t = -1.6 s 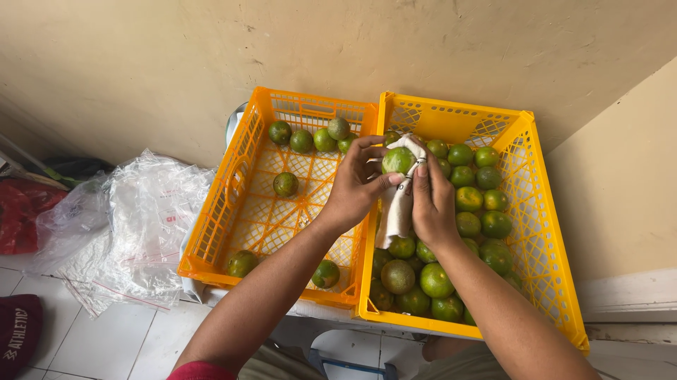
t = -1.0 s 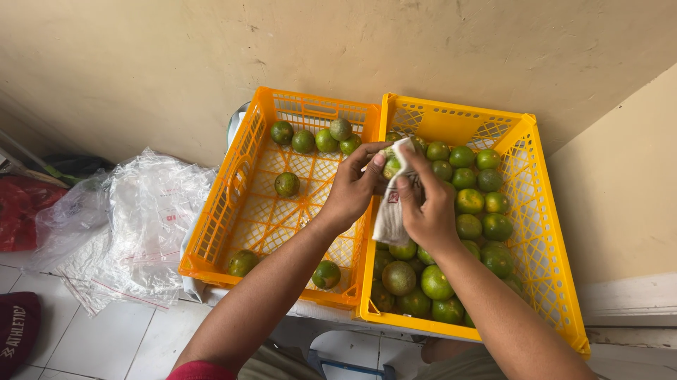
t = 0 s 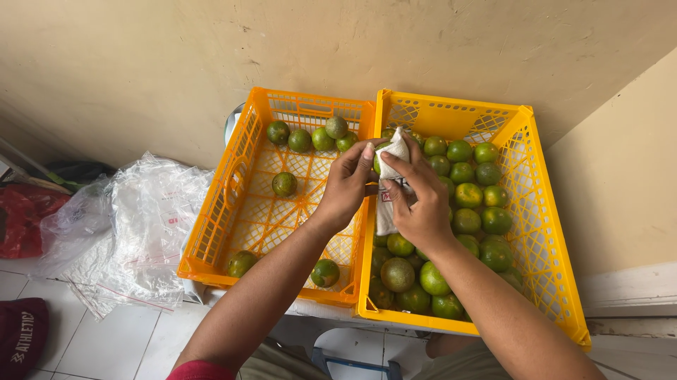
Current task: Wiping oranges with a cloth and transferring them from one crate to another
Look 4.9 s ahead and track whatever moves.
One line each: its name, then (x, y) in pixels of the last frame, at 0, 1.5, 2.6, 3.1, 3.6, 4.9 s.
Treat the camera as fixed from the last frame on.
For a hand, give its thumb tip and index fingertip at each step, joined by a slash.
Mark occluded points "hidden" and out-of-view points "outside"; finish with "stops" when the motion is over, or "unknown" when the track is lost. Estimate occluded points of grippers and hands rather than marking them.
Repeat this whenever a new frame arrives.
white printed cloth: (390, 190) (401, 203) (394, 190) (390, 191) (385, 194) (391, 195)
green orange with pale streaks: (382, 160) (400, 164) (390, 158) (383, 153) (387, 154) (388, 155)
left hand: (371, 148)/(386, 143) (398, 181)/(399, 153) (392, 170)/(389, 138) (384, 163)/(377, 138) (388, 165)/(384, 139) (385, 161)/(383, 138)
right hand: (387, 177)/(383, 151) (426, 163)/(414, 137) (399, 171)/(391, 144) (405, 174)/(388, 141) (402, 177)/(393, 144) (408, 173)/(392, 150)

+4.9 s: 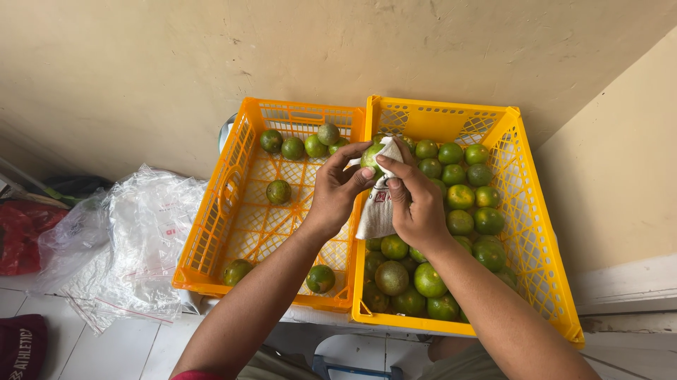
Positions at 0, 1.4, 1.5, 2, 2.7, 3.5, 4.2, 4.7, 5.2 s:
left hand: (373, 165)/(370, 143) (365, 162)/(367, 152) (360, 158)/(364, 149) (365, 160)/(359, 142) (374, 168)/(359, 144) (373, 163)/(358, 138) (375, 165)/(375, 143) (384, 177)/(379, 146) (381, 172)/(379, 145)
right hand: (394, 176)/(378, 154) (399, 171)/(382, 152) (395, 174)/(376, 156) (397, 170)/(379, 154) (399, 168)/(383, 148) (384, 176)/(368, 157) (398, 168)/(391, 139) (409, 165)/(391, 145) (405, 163)/(395, 146)

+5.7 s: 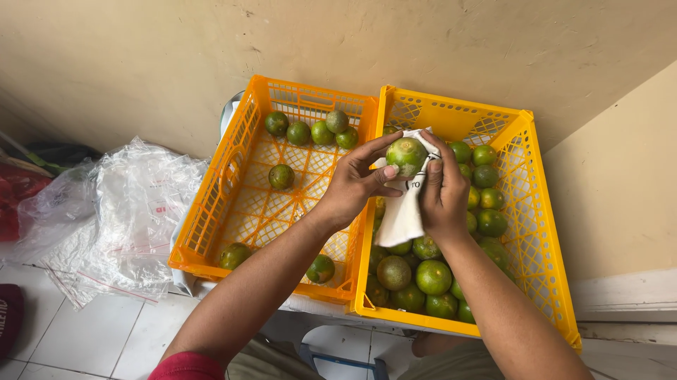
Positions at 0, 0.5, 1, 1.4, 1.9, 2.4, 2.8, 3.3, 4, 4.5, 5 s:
white printed cloth: (403, 201) (398, 189) (400, 199) (395, 198) (413, 191) (499, 107) (376, 166) (370, 159) stops
green orange with pale streaks: (406, 157) (397, 151) (403, 161) (402, 158) (402, 165) (319, 108) (361, 126) (435, 192) (457, 223) stops
left hand: (399, 168)/(400, 133) (388, 155)/(392, 129) (396, 164)/(404, 136) (403, 171)/(407, 133) (400, 171)/(403, 143) (312, 116)/(298, 97) (355, 130)/(352, 110) (421, 200)/(419, 180) (425, 250)/(427, 228) (428, 225)/(426, 205) (284, 166)/(290, 147)
right hand: (436, 163)/(425, 133) (421, 171)/(415, 131) (432, 167)/(419, 134) (421, 170)/(417, 134) (401, 193)/(430, 134) (474, 145)/(462, 121) (401, 162)/(392, 149) (435, 192)/(432, 176) (450, 220)/(453, 209) (436, 202)/(438, 188) (321, 171)/(317, 157)

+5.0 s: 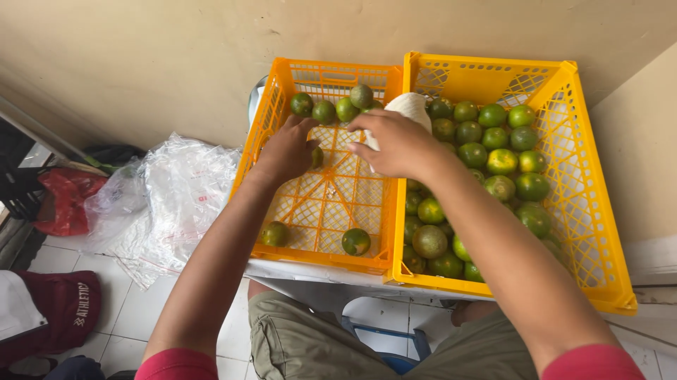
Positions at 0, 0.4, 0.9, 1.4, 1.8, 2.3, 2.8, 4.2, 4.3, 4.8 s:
dark green orange: (355, 242) (355, 242) (354, 241) (325, 199) (321, 195) (318, 188) (313, 186) (307, 172) (305, 170) (318, 133)
yellowish green orange: (274, 234) (274, 234) (273, 233) (299, 229) (299, 229) (331, 212) (329, 186) (335, 183) (335, 182) (340, 170)
left hand: (314, 145)/(318, 125) (294, 172)/(295, 159) (286, 214)/(287, 200) (313, 198)/(305, 189) (327, 205)/(314, 186) (319, 194)/(321, 175) (320, 199)/(311, 174) (312, 186)/(301, 157) (310, 186)/(298, 158) (319, 147)/(309, 120)
right hand: (352, 145)/(346, 131) (328, 168)/(318, 146) (353, 256)/(342, 212) (336, 204)/(336, 174) (332, 194)/(328, 173) (325, 210)/(331, 188) (343, 190)/(332, 165) (349, 182)/(337, 168) (349, 181)/(339, 170) (323, 145)/(328, 119)

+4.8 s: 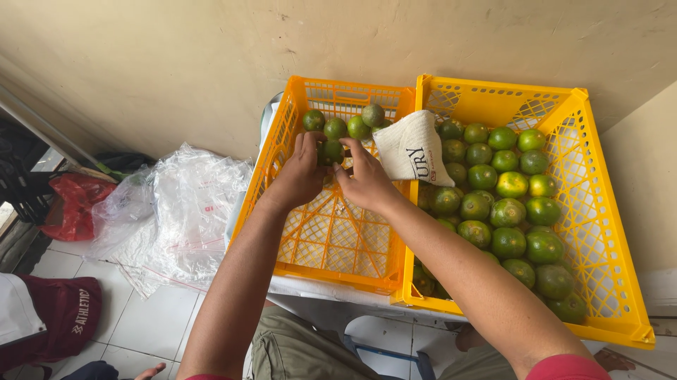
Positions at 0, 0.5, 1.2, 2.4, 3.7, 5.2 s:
white printed cloth: (411, 149) (411, 149) (450, 140) (481, 160) (474, 158) (475, 157)
dark green orange: (331, 152) (331, 142) (345, 140) (464, 155) (464, 144) (461, 138)
left hand: (331, 166)/(322, 139) (346, 156)/(325, 129) (359, 154)/(344, 121) (480, 174)/(462, 134) (466, 162)/(462, 127) (451, 145)/(454, 121)
right hand: (336, 165)/(342, 139) (344, 142)/(351, 121) (484, 114)/(479, 129) (508, 134)/(500, 137) (488, 154)/(491, 115) (476, 157)/(485, 127)

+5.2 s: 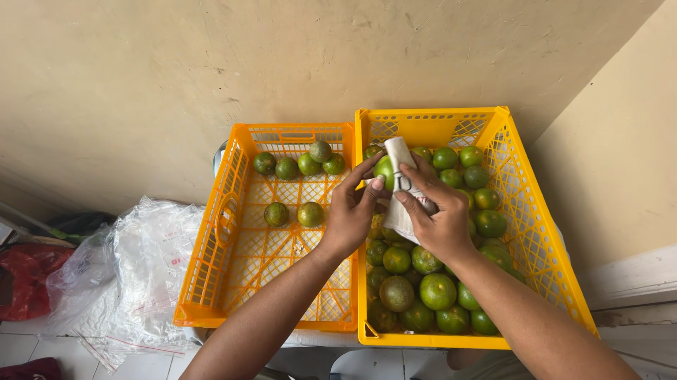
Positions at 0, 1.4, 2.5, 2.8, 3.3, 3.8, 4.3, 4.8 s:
white printed cloth: (403, 190) (417, 197) (406, 208) (414, 210) (409, 205) (403, 206) stops
dark green orange: (387, 173) (400, 178) (393, 178) (399, 181) (396, 179) (391, 179) stops
left hand: (381, 180)/(382, 156) (394, 192)/(389, 158) (391, 189)/(384, 156) (396, 197)/(408, 170) (397, 195)/(391, 152) (384, 182)/(387, 157) (386, 185)/(388, 160) (390, 191)/(377, 151)
right hand: (402, 191)/(403, 163) (433, 176)/(420, 163) (412, 188)/(405, 155) (430, 179)/(408, 155) (417, 187)/(409, 157) (407, 189)/(402, 159) stops

